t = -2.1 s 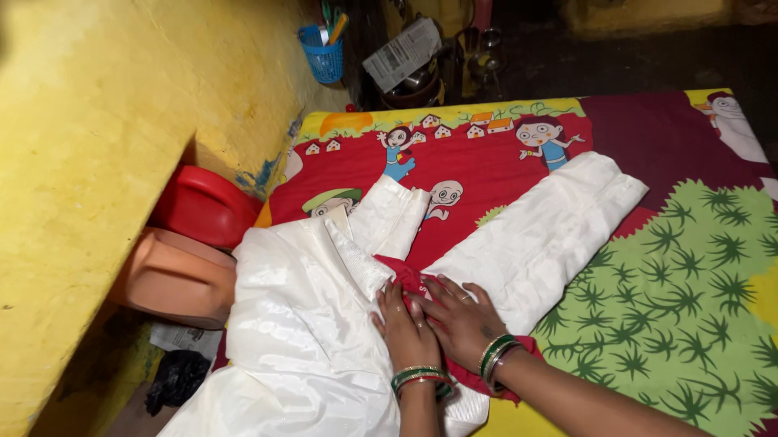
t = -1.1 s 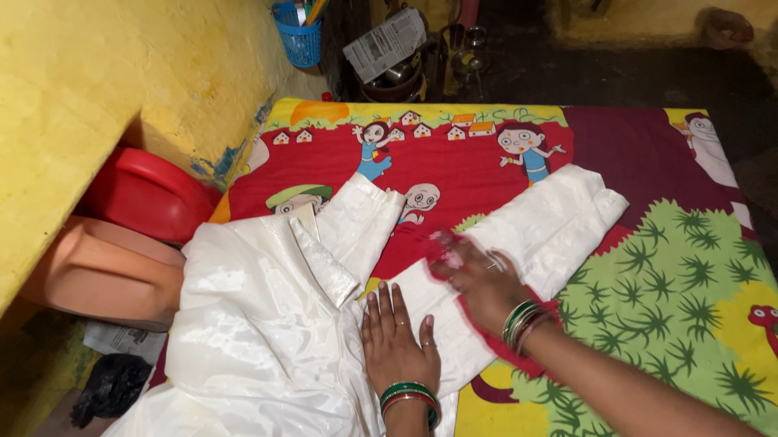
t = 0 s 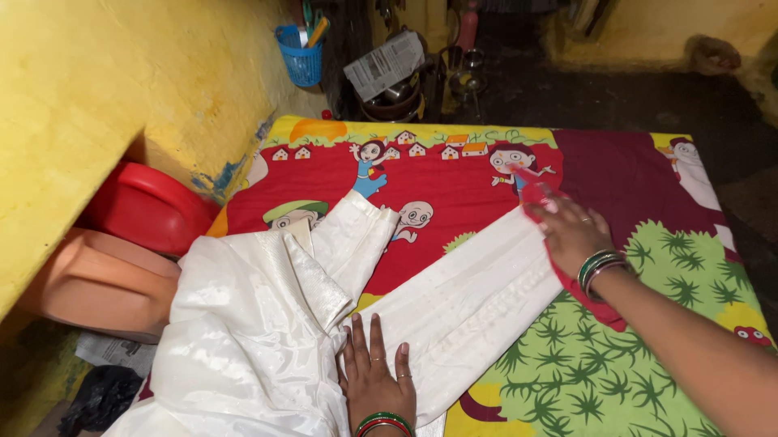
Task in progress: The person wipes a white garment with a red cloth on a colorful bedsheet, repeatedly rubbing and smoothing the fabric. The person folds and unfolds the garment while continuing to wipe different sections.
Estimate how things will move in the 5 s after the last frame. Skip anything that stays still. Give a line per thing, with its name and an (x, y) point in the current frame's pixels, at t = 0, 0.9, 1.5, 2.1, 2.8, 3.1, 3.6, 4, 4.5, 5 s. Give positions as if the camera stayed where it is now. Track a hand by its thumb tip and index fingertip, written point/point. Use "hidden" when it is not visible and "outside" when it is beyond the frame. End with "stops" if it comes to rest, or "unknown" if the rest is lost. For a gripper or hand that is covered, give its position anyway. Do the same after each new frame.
white satin garment: (326, 330) (326, 330) (326, 330) (326, 330) (326, 330) (289, 339) (299, 326) (340, 350) (348, 328) (348, 328)
red cloth: (562, 249) (550, 215) (505, 306) (651, 326) (651, 326) (651, 326) (651, 326) (651, 326) (651, 326) (663, 275)
left hand: (401, 343)/(370, 310) (386, 336)/(363, 306) (388, 336)/(360, 307) (359, 330)/(351, 297) (339, 412)/(331, 346) outside/(335, 353) (354, 393)/(356, 376) (313, 405)/(313, 398) (470, 389)/(411, 335) (366, 347)/(349, 325)
right hand: (552, 237)/(527, 206) (548, 213)/(539, 188) (454, 300)/(426, 275) (492, 319)/(473, 270) (557, 278)/(549, 252) (647, 181)/(640, 165) (654, 178)/(655, 168) (602, 175)/(597, 158) (460, 284)/(468, 248) (640, 239)/(681, 231)

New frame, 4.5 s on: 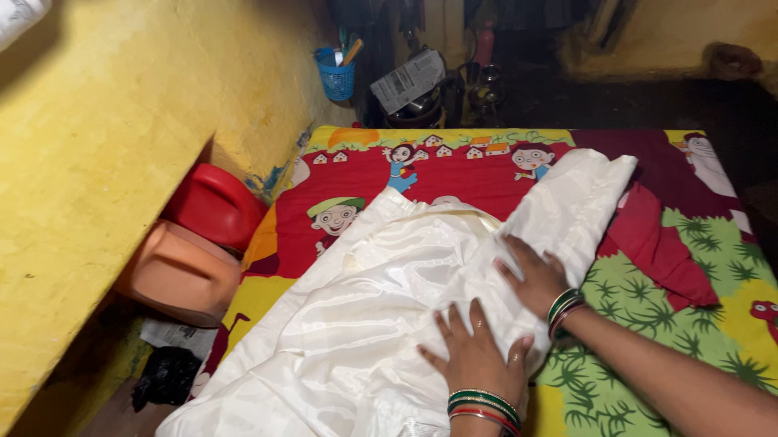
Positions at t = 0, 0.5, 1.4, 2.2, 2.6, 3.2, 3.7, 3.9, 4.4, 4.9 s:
white satin garment: (395, 310) (395, 310) (395, 310) (395, 310) (415, 308) (401, 305) stops
red cloth: (650, 245) (677, 218) (568, 214) (565, 214) (535, 262) (529, 255) (535, 290) (534, 258) (560, 243) (568, 197)
left hand: (520, 343)/(464, 302) (426, 310)/(408, 295) (453, 328)/(407, 315) (528, 316)/(471, 279) (456, 388)/(435, 336) (517, 305)/(468, 275) (519, 325)/(470, 293) (516, 321)/(461, 287) stops
right hand: (500, 266)/(506, 236) (665, 218)/(702, 210) (582, 240)/(563, 214) (570, 238)/(566, 215) (539, 288)/(515, 247) (526, 283)/(503, 259) (520, 325)/(502, 300) (525, 287)/(510, 265) (532, 277)/(527, 255) (563, 220)/(557, 216)

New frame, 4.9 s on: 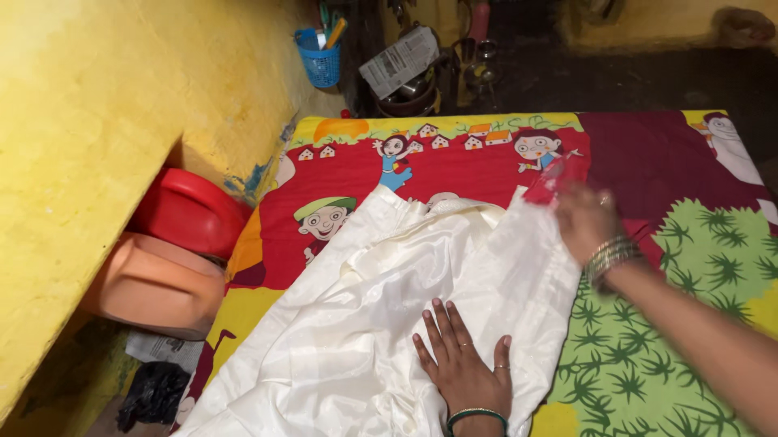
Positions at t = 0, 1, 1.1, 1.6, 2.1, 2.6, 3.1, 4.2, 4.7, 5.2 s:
white satin garment: (389, 316) (389, 316) (389, 316) (389, 316) (389, 316) (389, 316) (389, 316) (338, 334) (313, 372) (524, 329)
red cloth: (565, 192) (504, 286) (525, 241) (511, 267) (552, 234) (426, 391) (414, 392) (432, 368) (416, 379) (542, 215)
left hand: (504, 333)/(442, 303) (475, 325)/(427, 300) (479, 323)/(430, 299) (446, 331)/(422, 298) (416, 341)/(411, 310) (524, 341)/(463, 317) (406, 381)/(374, 359) (387, 335)/(372, 331) (364, 349)/(361, 335) (417, 211)/(407, 175)
right hand: (559, 212)/(554, 207) (506, 310)/(486, 283) (534, 265)/(527, 250) (538, 278)/(519, 264) (565, 257)/(547, 238) (476, 312)/(460, 279) (475, 317)/(460, 283) (496, 323)/(490, 286) (500, 324)/(499, 330) (746, 117)/(710, 117)

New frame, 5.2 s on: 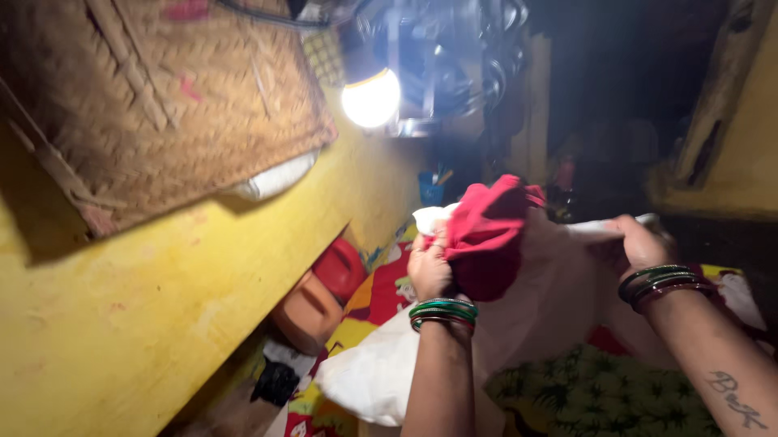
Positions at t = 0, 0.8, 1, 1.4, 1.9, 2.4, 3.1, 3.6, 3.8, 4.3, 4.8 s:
white satin garment: (498, 316) (481, 325) (472, 317) (463, 318) (450, 234) (467, 289) (451, 286) (451, 286) (451, 286) (452, 298) (459, 304)
red cloth: (486, 237) (468, 378) (449, 376) (417, 360) (406, 231) (370, 339) (500, 337) (484, 338) (449, 356) (494, 329) (478, 370)
left hand: (441, 227)/(441, 218) (513, 367)/(499, 350) (484, 374)/(473, 354) (442, 371)/(427, 345) (377, 202)/(373, 186) (407, 337)/(407, 334) (463, 303)/(468, 285) (407, 335)/(409, 321) (407, 327)/(409, 314) (368, 340)/(371, 340) (407, 341)/(414, 352)
right hand: (607, 223)/(600, 223) (584, 324)/(576, 321) (573, 324)/(571, 317) (532, 285)/(536, 297) (517, 146)/(505, 143) (564, 307)/(574, 314) (496, 306)/(486, 304) (490, 335)/(483, 303) (424, 379)/(415, 342) (497, 344)/(489, 326) (459, 356)/(460, 345)

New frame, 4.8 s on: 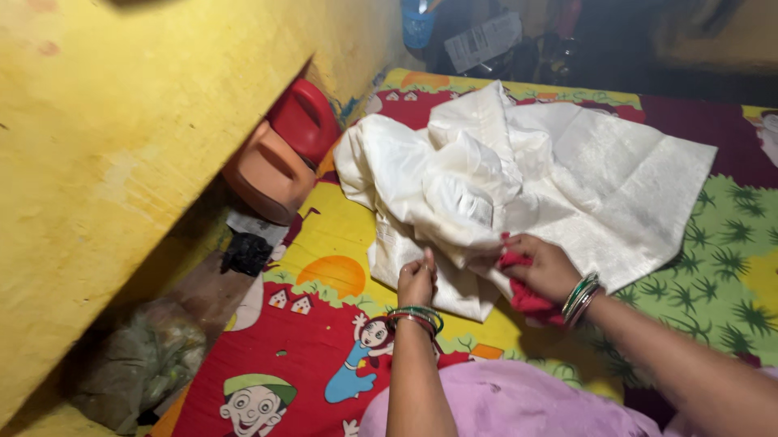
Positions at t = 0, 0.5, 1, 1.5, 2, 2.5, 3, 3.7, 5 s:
white satin garment: (504, 200) (501, 187) (500, 188) (491, 198) stops
red cloth: (529, 285) (546, 286) (471, 215) (428, 215) (545, 199) (423, 231) (522, 209) (576, 214) (597, 225)
left hand: (429, 246)/(435, 258) (429, 217)/(431, 222) (418, 236)/(413, 231) (414, 238)/(398, 212) (399, 238)/(392, 209) (365, 221)/(377, 218) (422, 218)/(408, 209) (448, 247)/(418, 216) (422, 276)/(417, 277)
right hand: (504, 268)/(504, 253) (513, 260)/(513, 250) (476, 234)/(466, 204) (408, 246)/(391, 219) (553, 211)/(538, 196) (409, 258)/(390, 228) (527, 224)/(522, 187) (593, 228)/(579, 193) (623, 240)/(602, 209)

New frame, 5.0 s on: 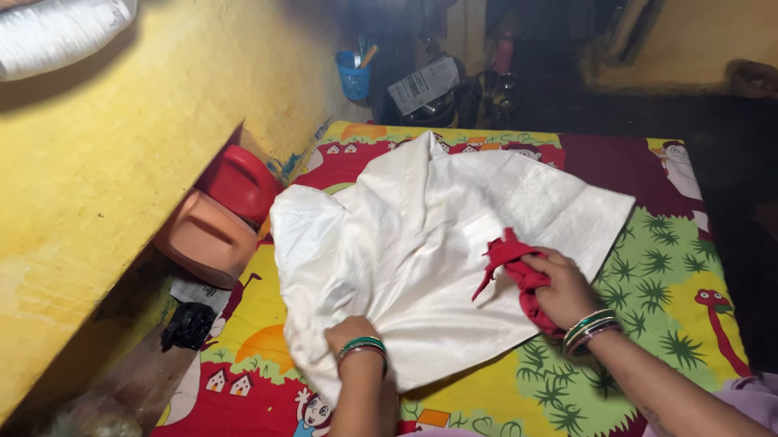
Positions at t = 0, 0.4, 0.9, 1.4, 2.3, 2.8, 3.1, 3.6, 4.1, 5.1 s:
red cloth: (520, 273) (505, 310) (545, 240) (491, 264) (471, 292) (494, 280) (494, 280) (490, 273) (493, 276) (503, 286)
left hand: (366, 335)/(362, 336) (461, 270)/(451, 251) (463, 281)/(423, 261) (461, 294)/(430, 268) (445, 318)/(411, 285) (469, 284)/(444, 273) (475, 282)/(451, 269) (476, 279)/(456, 263) (473, 278)/(454, 268) (475, 290)/(453, 265)
right hand: (545, 285)/(525, 257) (486, 313)/(464, 284) (566, 258)/(547, 239) (470, 297)/(445, 270) (488, 276)/(481, 256) (581, 208)/(597, 187) (578, 194)/(587, 193) (474, 287)/(463, 266) (512, 243)/(512, 223) (491, 296)/(473, 273)

